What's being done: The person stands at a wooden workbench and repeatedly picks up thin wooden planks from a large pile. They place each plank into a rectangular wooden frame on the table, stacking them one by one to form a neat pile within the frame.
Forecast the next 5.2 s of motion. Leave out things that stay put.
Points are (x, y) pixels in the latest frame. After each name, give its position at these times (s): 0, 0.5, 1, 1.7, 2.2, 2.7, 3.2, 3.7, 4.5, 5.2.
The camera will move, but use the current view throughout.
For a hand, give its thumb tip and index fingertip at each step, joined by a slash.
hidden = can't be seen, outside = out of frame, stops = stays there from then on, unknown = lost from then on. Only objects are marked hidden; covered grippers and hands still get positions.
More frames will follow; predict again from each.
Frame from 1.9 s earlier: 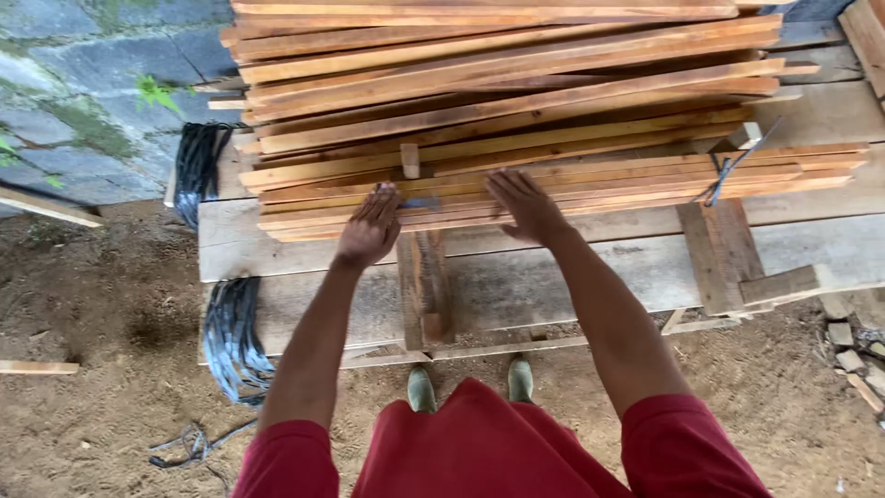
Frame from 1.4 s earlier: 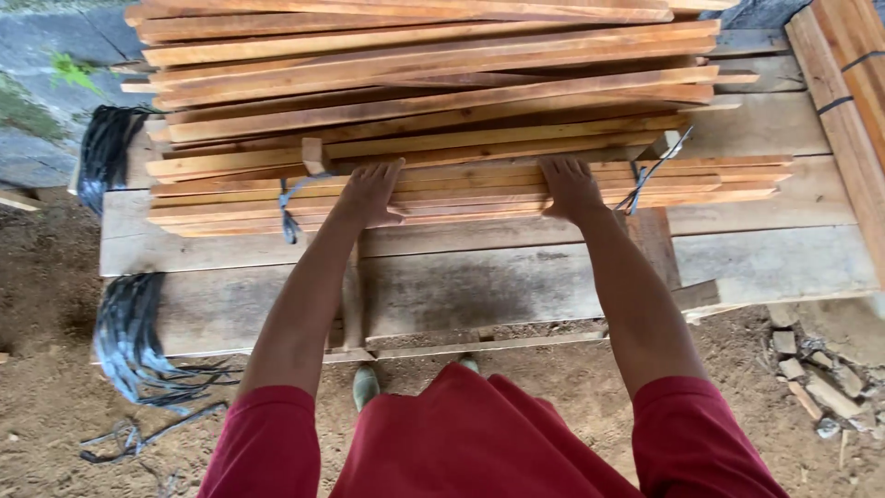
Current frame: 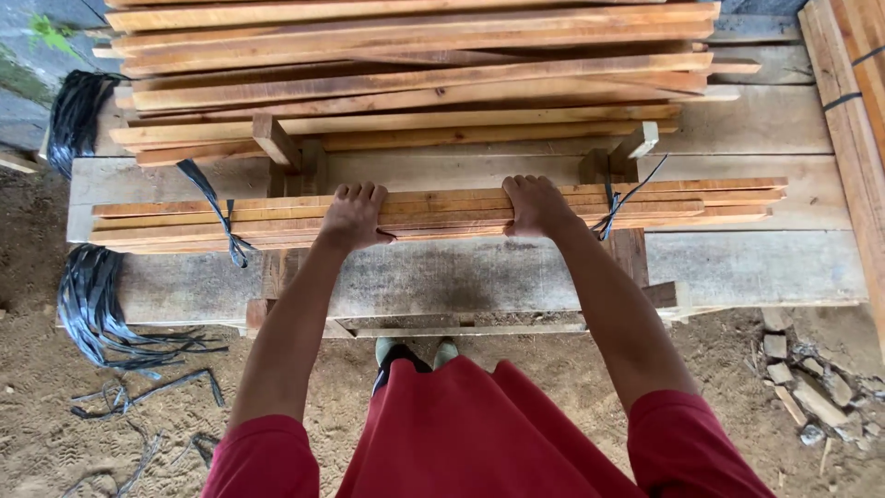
tied bundle of wooden planks: (442, 214) (445, 231) (449, 205) (446, 198) (443, 187) (445, 193) (446, 189) (444, 190) (444, 190) (445, 197)
left hand: (386, 241)/(379, 196) (387, 258)/(381, 209) (390, 215)/(379, 173) (368, 173)/(366, 174) (363, 164)/(358, 169) (368, 169)/(359, 173) (363, 166)/(361, 169) (370, 170)/(359, 170) (366, 169)/(356, 175) (375, 183)/(361, 160)
right hand: (512, 232)/(511, 196) (513, 256)/(511, 214) (510, 213)/(517, 175) (515, 176)/(521, 165) (519, 168)/(519, 154) (524, 174)/(522, 159) (525, 172)/(523, 157) (516, 170)/(527, 156) (519, 173)/(524, 157) (510, 178)/(524, 163)

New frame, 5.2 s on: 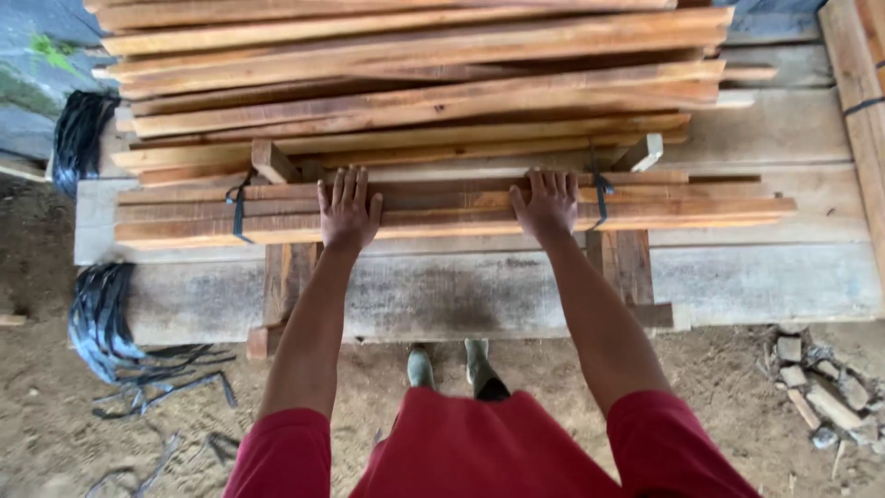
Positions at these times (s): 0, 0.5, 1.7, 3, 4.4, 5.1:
tied bundle of wooden planks: (449, 209) (453, 208) (446, 201) (454, 213) (480, 215) (711, 220)
left hand: (378, 195)/(364, 172) (388, 212)/(370, 185) (386, 202)/(382, 220) (396, 196)/(395, 217) (371, 201)/(385, 178) (631, 147)/(623, 137)
right hand: (517, 189)/(531, 173) (504, 194)/(528, 178) (485, 172)/(523, 193) (490, 190)/(533, 207) (556, 233)/(609, 225) (790, 259)/(824, 284)

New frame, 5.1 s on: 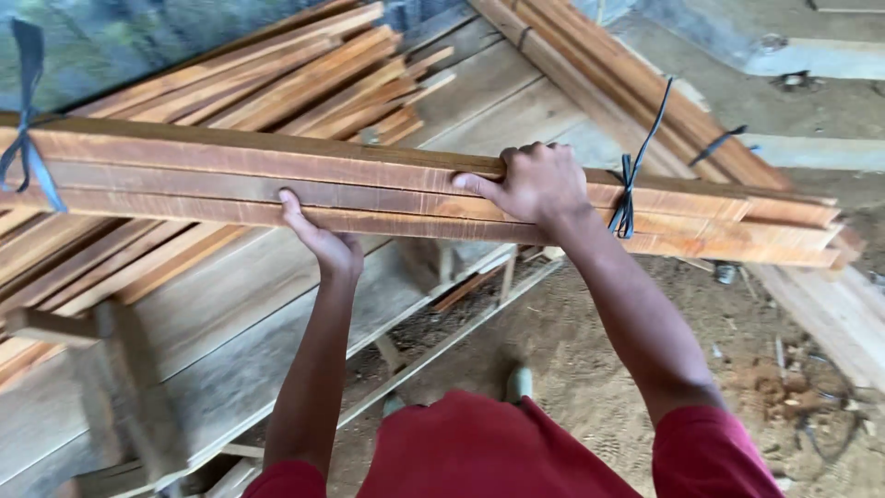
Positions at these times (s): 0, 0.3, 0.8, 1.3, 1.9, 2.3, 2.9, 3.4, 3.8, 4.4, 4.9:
tied bundle of wooden planks: (394, 194) (492, 143) (565, 110) (563, 123) (582, 119) (570, 136) (570, 118) (564, 120) (569, 116) (567, 131) (578, 119)
left hand: (279, 187)/(294, 173) (434, 115)/(435, 120) (534, 43)/(514, 67) (543, 70)/(525, 100) (567, 50)/(543, 91) (547, 112)/(518, 100) (553, 114)/(533, 99) (550, 117)/(526, 108) (549, 97)/(518, 89) (547, 122)/(547, 90) (548, 158)/(553, 130)
right hand: (459, 187)/(513, 182) (579, 131)/(609, 150) (643, 102)/(659, 135) (632, 124)/(645, 164) (641, 111)/(648, 153) (612, 135)/(618, 118) (595, 149)/(602, 111) (593, 154)/(598, 119) (589, 149)/(596, 105) (587, 166)/(583, 124) (586, 181)/(596, 135)

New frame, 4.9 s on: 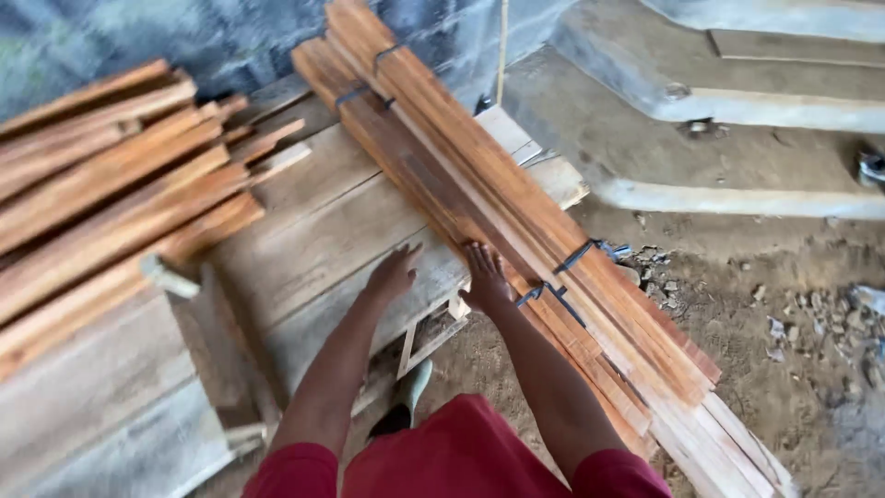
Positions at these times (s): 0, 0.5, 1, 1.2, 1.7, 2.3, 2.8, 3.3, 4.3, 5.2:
tied bundle of wooden planks: (456, 224) (455, 173) stops
thin wooden plank: hidden hidden (2, 324) (2, 324) (2, 324) (2, 324) (2, 324) (2, 324) (2, 324) outside
left hand: (415, 272)/(422, 243) (303, 334)/(280, 295) outside outside outside outside outside outside outside outside
right hand: (458, 294)/(467, 246) (423, 300)/(431, 265) (291, 415)/(289, 365) (241, 414)/(247, 366) (230, 360)/(254, 340) (258, 363)/(276, 352) (254, 361)/(287, 350) (229, 406)/(263, 361) (122, 306)/(112, 297) (60, 284)/(43, 267)

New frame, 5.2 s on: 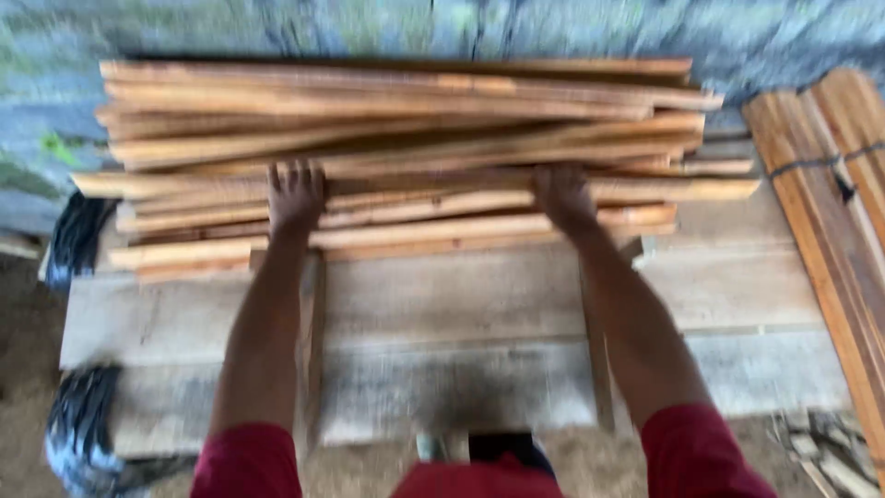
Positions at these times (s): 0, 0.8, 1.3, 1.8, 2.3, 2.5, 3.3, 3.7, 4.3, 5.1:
thin wooden plank: (422, 183) (432, 256) (442, 262) (446, 270) (445, 288) (442, 295) (445, 298) (442, 309) (448, 372) (448, 373)
left hand: (333, 179)/(315, 173) (360, 270)/(343, 249) (365, 276)/(365, 243) (367, 281)/(363, 259) (364, 316)/(353, 287) (362, 324)/(353, 294) (374, 320)/(355, 285) (356, 325)/(350, 305) (364, 389)/(355, 367) (316, 350)/(284, 327)
right hand: (534, 184)/(546, 169) (548, 251)/(552, 240) (520, 267)/(535, 239) (530, 276)/(542, 258) (547, 314)/(554, 277) (543, 325)/(553, 283) (536, 312)/(547, 281) (546, 318)/(550, 303) (552, 381)/(557, 362) (591, 342)/(650, 315)

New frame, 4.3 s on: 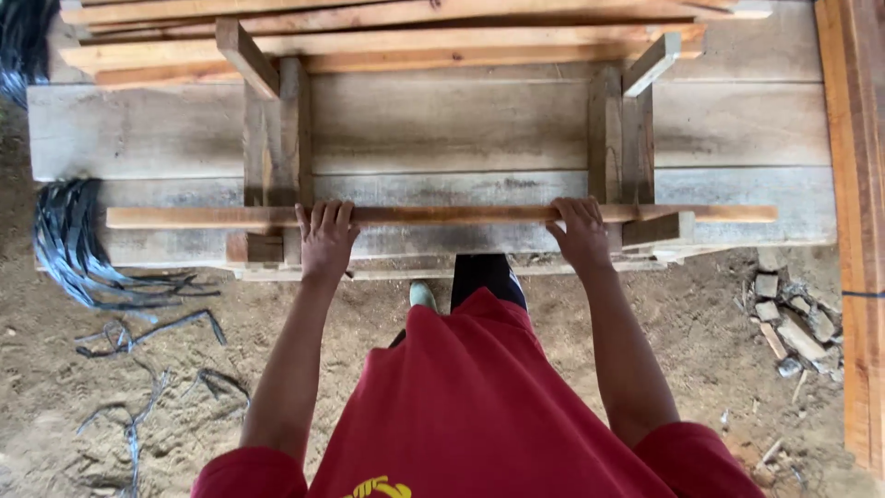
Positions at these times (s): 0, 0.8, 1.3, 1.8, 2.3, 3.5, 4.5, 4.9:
left hand: (359, 229)/(349, 204) (308, 187)/(272, 161) (302, 192)/(278, 155) (304, 196)/(276, 156) (310, 191)/(297, 163) (309, 183)/(266, 158) (357, 203)/(342, 204) (360, 204)/(342, 214)
right hand: (546, 225)/(553, 204) (589, 184)/(652, 157) (597, 191)/(648, 149) (595, 184)/(650, 149) (584, 176)/(617, 155) (587, 180)/(617, 153) (566, 191)/(576, 200) (559, 193)/(570, 208)

